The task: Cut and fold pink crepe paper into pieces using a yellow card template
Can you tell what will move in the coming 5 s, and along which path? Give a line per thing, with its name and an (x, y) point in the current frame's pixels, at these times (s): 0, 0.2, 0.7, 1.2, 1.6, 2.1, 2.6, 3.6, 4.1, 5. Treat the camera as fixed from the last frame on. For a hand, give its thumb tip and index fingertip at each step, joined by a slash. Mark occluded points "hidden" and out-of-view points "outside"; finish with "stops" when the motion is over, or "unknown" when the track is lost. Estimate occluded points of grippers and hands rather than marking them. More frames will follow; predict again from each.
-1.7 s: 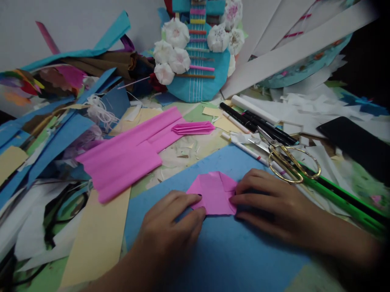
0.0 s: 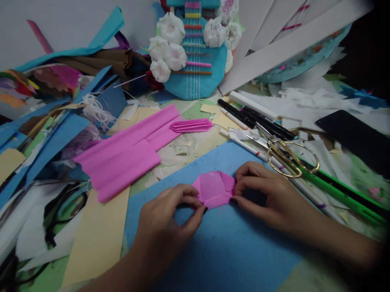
small folded pink crepe paper piece: (214, 190) (214, 190) (214, 190) (213, 189) (212, 189) (212, 189) (212, 191) (218, 220) (207, 207) (210, 198)
left hand: (199, 203)/(200, 197) (197, 204)/(199, 198) (197, 205)/(199, 198) (200, 206)/(214, 208) (204, 244)/(216, 222) (204, 232)/(217, 211) (205, 235)/(211, 215) (213, 248)/(211, 218) (203, 220)/(213, 191) (194, 208)/(197, 208)
right hand: (238, 196)/(238, 201) (237, 196)/(238, 201) (237, 195)/(238, 201) (240, 196)/(228, 203) (246, 223)/(229, 217) (243, 220)/(227, 213) (239, 217)/(228, 210) (253, 184)/(229, 183) (230, 212)/(218, 198) (233, 200)/(228, 200)

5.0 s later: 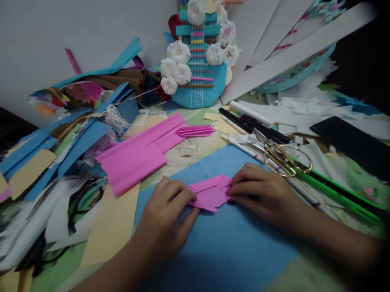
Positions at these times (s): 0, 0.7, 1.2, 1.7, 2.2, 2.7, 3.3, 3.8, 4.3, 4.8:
small folded pink crepe paper piece: (210, 193) (209, 190) (210, 190) (211, 190) (210, 190) (212, 187) (214, 188) (217, 189) (218, 188) (221, 194)
left hand: (196, 201)/(198, 201) (197, 200)/(198, 206) (194, 198)/(195, 207) (193, 197)/(201, 202) (203, 209)/(204, 204) (196, 196)/(199, 197) (198, 189)/(200, 186) (202, 194)/(206, 194) (197, 190)/(209, 188) (197, 196)/(210, 193)
right hand: (231, 195)/(226, 196) (231, 189)/(231, 195) (230, 190)/(231, 196) (231, 191)/(222, 197) (232, 196)/(225, 195) (231, 189)/(226, 191) (228, 186)/(220, 180) (232, 187)/(229, 188) (232, 187)/(224, 178) (233, 197)/(228, 195)

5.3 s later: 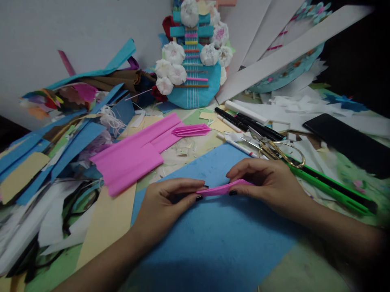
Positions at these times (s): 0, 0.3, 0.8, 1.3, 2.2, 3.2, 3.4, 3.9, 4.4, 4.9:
small folded pink crepe paper piece: (219, 190) (217, 191) (217, 197) (227, 196) (227, 203) (224, 199) (222, 205) (214, 202) (209, 220) (207, 232)
left hand: (199, 195)/(206, 186) (205, 198)/(210, 191) (212, 202)/(220, 197) (205, 202)/(221, 200) (199, 206)/(223, 203) (209, 202)/(221, 201) (217, 209)/(228, 206) (213, 208)/(215, 202) (212, 202)/(218, 195) (219, 204)/(217, 204)
right hand: (229, 190)/(229, 181) (227, 190)/(226, 183) (227, 194)/(229, 191) (230, 200)/(228, 198) (237, 202)/(234, 206) (230, 201)/(225, 204) (228, 206)/(221, 208) (228, 202)/(218, 190) (230, 199)/(219, 185) (226, 207)/(215, 192)

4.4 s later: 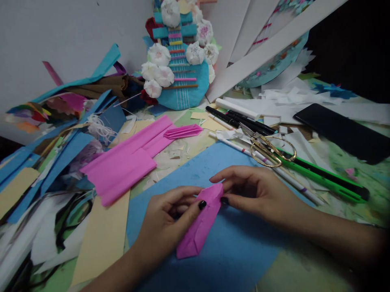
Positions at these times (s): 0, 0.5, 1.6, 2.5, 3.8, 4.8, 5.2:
small folded pink crepe paper piece: (200, 222) (199, 235) (202, 239) (202, 235) (204, 229) (203, 229) (202, 234)
left hand: (204, 204)/(209, 196) (211, 205)/(209, 205) (212, 207)/(211, 210) (220, 216)/(213, 212) (216, 211)/(213, 211) (210, 206)/(205, 201) (207, 205)/(204, 209)
right hand: (221, 199)/(210, 186) (217, 207)/(206, 194) (216, 211)/(214, 214) (216, 209)/(215, 211) (220, 203)/(222, 203) (221, 203)/(226, 205) (220, 203)/(224, 206)

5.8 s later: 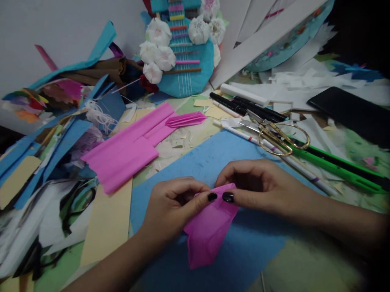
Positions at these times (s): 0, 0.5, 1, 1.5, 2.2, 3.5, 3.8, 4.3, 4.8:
small folded pink crepe paper piece: (209, 225) (213, 224) (215, 229) (214, 230) (213, 230) (206, 231) (203, 233) (203, 228) (206, 218)
left hand: (213, 195)/(211, 203) (215, 194)/(214, 204) (221, 201)/(217, 205) (220, 200)/(217, 208) (217, 201)/(220, 207) (214, 213)/(220, 213) (211, 212)/(218, 213) (210, 213)/(217, 215) (209, 182)/(218, 194)
right hand: (221, 194)/(219, 194) (219, 193)/(222, 202) (218, 192)/(223, 202) (218, 192)/(223, 204) (222, 189)/(225, 202) (220, 203)/(218, 203) (220, 199)/(225, 207) (221, 201)/(219, 205) (225, 192)/(218, 195)

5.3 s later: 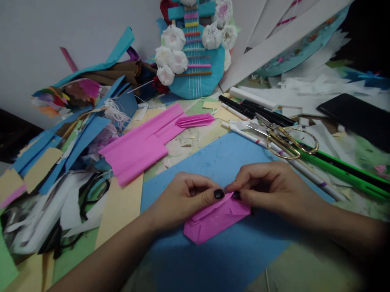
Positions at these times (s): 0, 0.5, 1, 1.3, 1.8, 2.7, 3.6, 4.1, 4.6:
small folded pink crepe paper piece: (216, 217) (217, 218) (214, 219) (214, 224) (222, 200) (224, 194) (218, 174) (215, 174) (218, 166)
left hand: (226, 199)/(230, 202) (225, 199)/(233, 203) (224, 199)/(232, 202) (223, 203)/(228, 212) (216, 194)/(226, 194) (219, 195)/(227, 185) (208, 179)/(204, 167) (203, 170)/(202, 165) (199, 166)/(193, 166)
right hand: (237, 196)/(232, 199) (235, 195)/(229, 198) (231, 190)/(226, 197) (226, 197)/(225, 201) (236, 175)/(237, 185) (235, 189)/(227, 188) (235, 181)/(227, 175) (231, 184)/(223, 177) (239, 170)/(235, 159)

